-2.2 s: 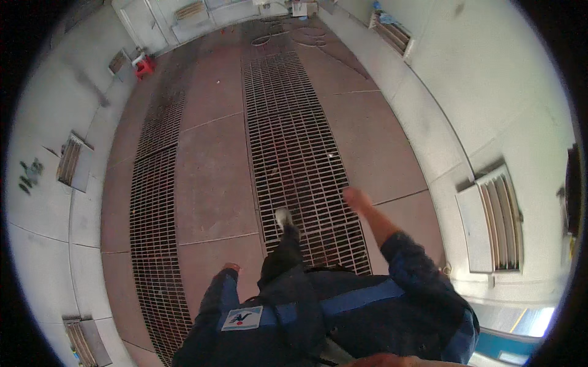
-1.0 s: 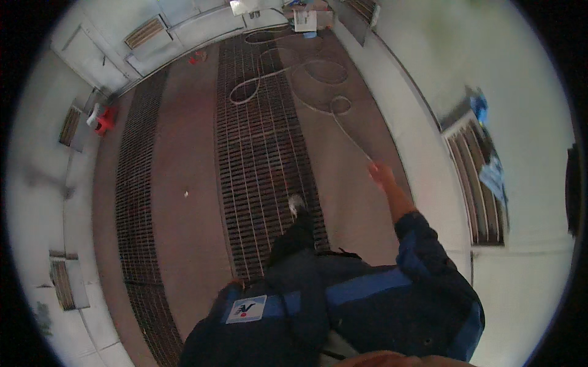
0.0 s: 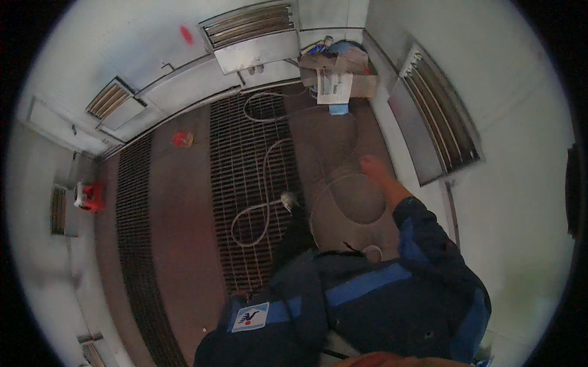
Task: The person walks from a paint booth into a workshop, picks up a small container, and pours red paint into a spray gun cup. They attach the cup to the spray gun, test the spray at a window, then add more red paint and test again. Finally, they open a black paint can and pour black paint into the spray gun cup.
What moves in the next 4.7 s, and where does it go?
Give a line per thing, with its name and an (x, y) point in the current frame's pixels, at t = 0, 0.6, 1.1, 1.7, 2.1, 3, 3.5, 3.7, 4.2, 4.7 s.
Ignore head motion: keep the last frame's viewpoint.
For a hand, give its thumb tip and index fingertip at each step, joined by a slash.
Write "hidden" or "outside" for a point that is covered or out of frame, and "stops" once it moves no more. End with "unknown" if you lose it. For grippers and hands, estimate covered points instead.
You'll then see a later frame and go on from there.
blue spray gun with cup: (322, 45) (322, 45) (321, 51) (325, 44) (289, 72) outside outside outside outside outside
round white spray cup lid: (328, 40) (328, 40) (327, 48) (333, 41) (290, 64) outside outside outside hidden hidden
left hand: (252, 290)/(250, 293) (243, 148)/(242, 154) (260, 170)/(254, 180) (306, 181)/(303, 191) (316, 155)/(308, 166) (264, 322)/(265, 338) outside outside outside unknown
right hand: (361, 163)/(360, 162) (366, 125)/(367, 125) (325, 53)/(330, 51) (331, 54)/(338, 48) (295, 78)/(281, 66) outside outside outside outside outside

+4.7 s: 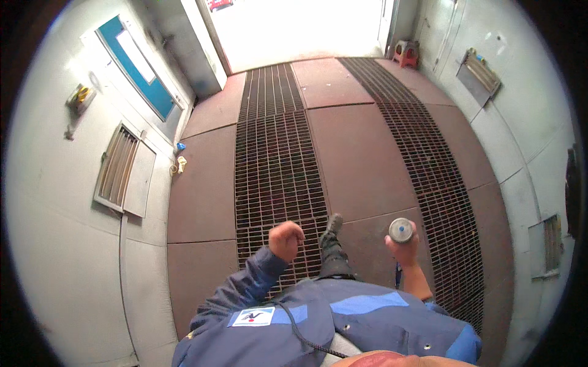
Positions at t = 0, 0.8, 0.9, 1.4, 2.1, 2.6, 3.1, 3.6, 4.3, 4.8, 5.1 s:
blue spray gun with cup: (401, 246) (309, 58) (311, 50) (289, 27) (273, 24) (249, 23) (233, 24) (207, 32) (175, 48) (151, 66) (134, 80)
round white spray cup lid: (401, 229) (306, 55) (309, 48) (287, 26) (272, 23) (249, 22) (231, 25) (205, 33) (173, 48) (149, 65) (133, 80)
left hand: (289, 234)/(298, 236) (260, 64)/(265, 64) (272, 48)/(274, 48) (268, 27)/(267, 27) (255, 23)/(255, 22) (233, 28)/(233, 28) (221, 31)/(221, 31) (200, 37)/(199, 38) (173, 46)/(172, 46) (148, 62)/(147, 62) (132, 78)/(131, 78)
right hand: (386, 237)/(398, 224) (300, 59)/(304, 52) (302, 52)/(307, 47) (285, 28)/(285, 25) (269, 25)/(270, 24) (247, 23)/(247, 23) (230, 26)/(230, 26) (206, 33)/(204, 34) (175, 49)/(172, 51) (150, 67)/(148, 69) (135, 81)/(133, 83)

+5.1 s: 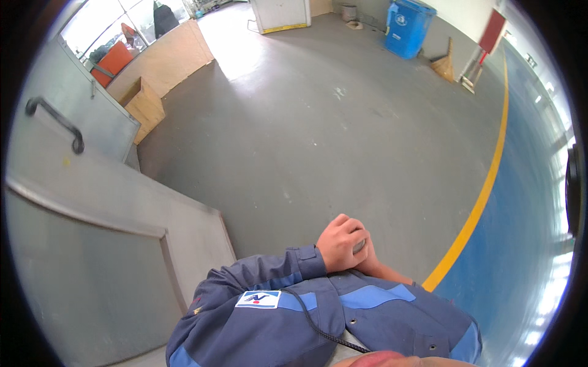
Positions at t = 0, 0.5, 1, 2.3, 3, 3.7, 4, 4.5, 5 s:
blue spray gun with cup: (358, 250) (292, 95) (273, 21) outside outside (199, 4) (189, 7) (177, 13) (166, 18)
round white spray cup lid: (357, 243) (286, 84) hidden outside outside (197, 4) (188, 7) (176, 13) (166, 18)
left hand: (364, 246)/(366, 239) (287, 80)/(283, 68) (236, 47)/(236, 54) outside outside (189, 9)/(189, 9) outside (168, 2)/(168, 1) (158, 22)/(158, 22)
right hand: (340, 248)/(342, 233) (282, 100)/(279, 90) (267, 25)/(269, 19) (234, 1)/(233, 0) (221, 1)/(221, 1) (197, 5)/(196, 5) (191, 7)/(191, 6) (175, 12)/(174, 12) (165, 19)/(165, 19)

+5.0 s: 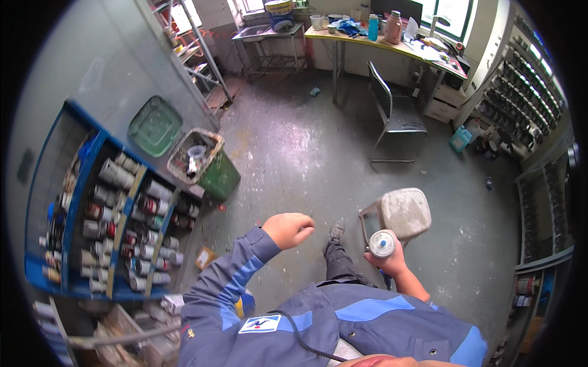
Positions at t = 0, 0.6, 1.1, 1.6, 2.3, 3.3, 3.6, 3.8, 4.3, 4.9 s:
blue spray gun with cup: (383, 256) (286, 74) (262, 43) (234, 34) (210, 27) (179, 41) (175, 43) stops
round white spray cup lid: (382, 243) (283, 72) (262, 41) (228, 35) (199, 33) hidden hidden hidden hidden hidden
left hand: (305, 234)/(308, 228) (242, 218)/(242, 223) (242, 48)/(243, 47) (233, 27)/(233, 24) (194, 32)/(199, 32) (165, 61)/(155, 64) (168, 58)/(156, 64) (172, 54)/(160, 60) (175, 51)/(165, 56) (176, 50)/(166, 56)
right hand: (364, 255)/(374, 236) (277, 80)/(277, 72) (257, 47)/(256, 44) (235, 31)/(229, 32) (209, 30)/(205, 29) (180, 42)/(175, 44) (177, 44)/(171, 46) stops

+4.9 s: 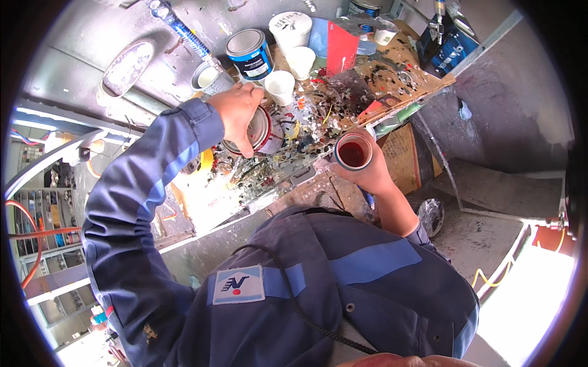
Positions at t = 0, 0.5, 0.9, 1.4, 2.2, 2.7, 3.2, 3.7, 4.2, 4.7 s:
blue spray gun with cup: (354, 156) (354, 156) (354, 157) (351, 149) (303, 65) (285, 61) (280, 57) (283, 58) (287, 82) (300, 98)
metal lid of red paint can: (250, 128) (253, 124) (254, 120) (244, 118) (176, 188) (169, 195) (166, 193) (170, 196) (169, 199) (205, 146)
left hand: (245, 150)/(257, 100) (250, 146)/(260, 97) (250, 142)/(259, 92) (254, 136)/(233, 92) (199, 200)/(156, 174) (191, 207)/(155, 175) (188, 206)/(153, 174) (191, 208)/(156, 174) (187, 212)/(157, 178) (226, 157)/(196, 124)
right hand: (333, 167)/(345, 136) (332, 169)/(345, 137) (332, 168)/(347, 137) (326, 159)/(344, 120) (265, 90)/(253, 87) (255, 92)/(243, 91) (254, 89)/(238, 90) (256, 90)/(237, 90) (291, 101)/(284, 72) (272, 116)/(274, 68)

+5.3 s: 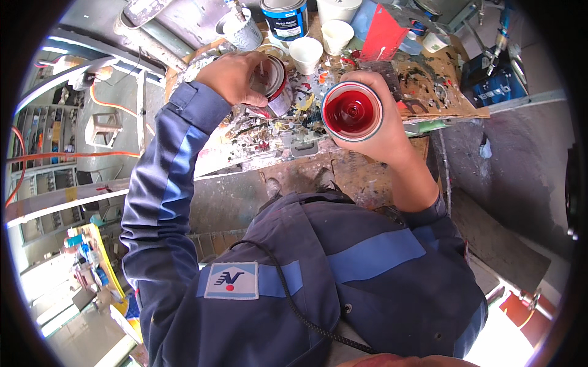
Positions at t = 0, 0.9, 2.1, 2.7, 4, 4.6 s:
blue spray gun with cup: (353, 113) (218, 203) (119, 250) (100, 235) (108, 241) (117, 231)
round white spray cup lid: hidden (153, 220) (122, 264) (100, 246) (102, 244) (115, 232)
red paint can: (271, 88) (220, 138) hidden hidden hidden hidden
metal lid of red paint can: (265, 75) (216, 120) hidden hidden hidden hidden
large blue and yellow metal drum: (131, 317) (131, 317) (131, 317) (131, 317) (115, 276) (120, 274)
left hand: (261, 103)/(265, 60) (129, 223)/(131, 192) (145, 329)/(140, 325) (134, 331)/(138, 345) (101, 274)/(102, 273) (107, 230)/(106, 231)
right hand: (328, 132)/(344, 79) (233, 224)/(198, 205) (126, 255)/(124, 258) (106, 241)/(103, 243) (111, 237)/(104, 242) (122, 230)/(118, 232)

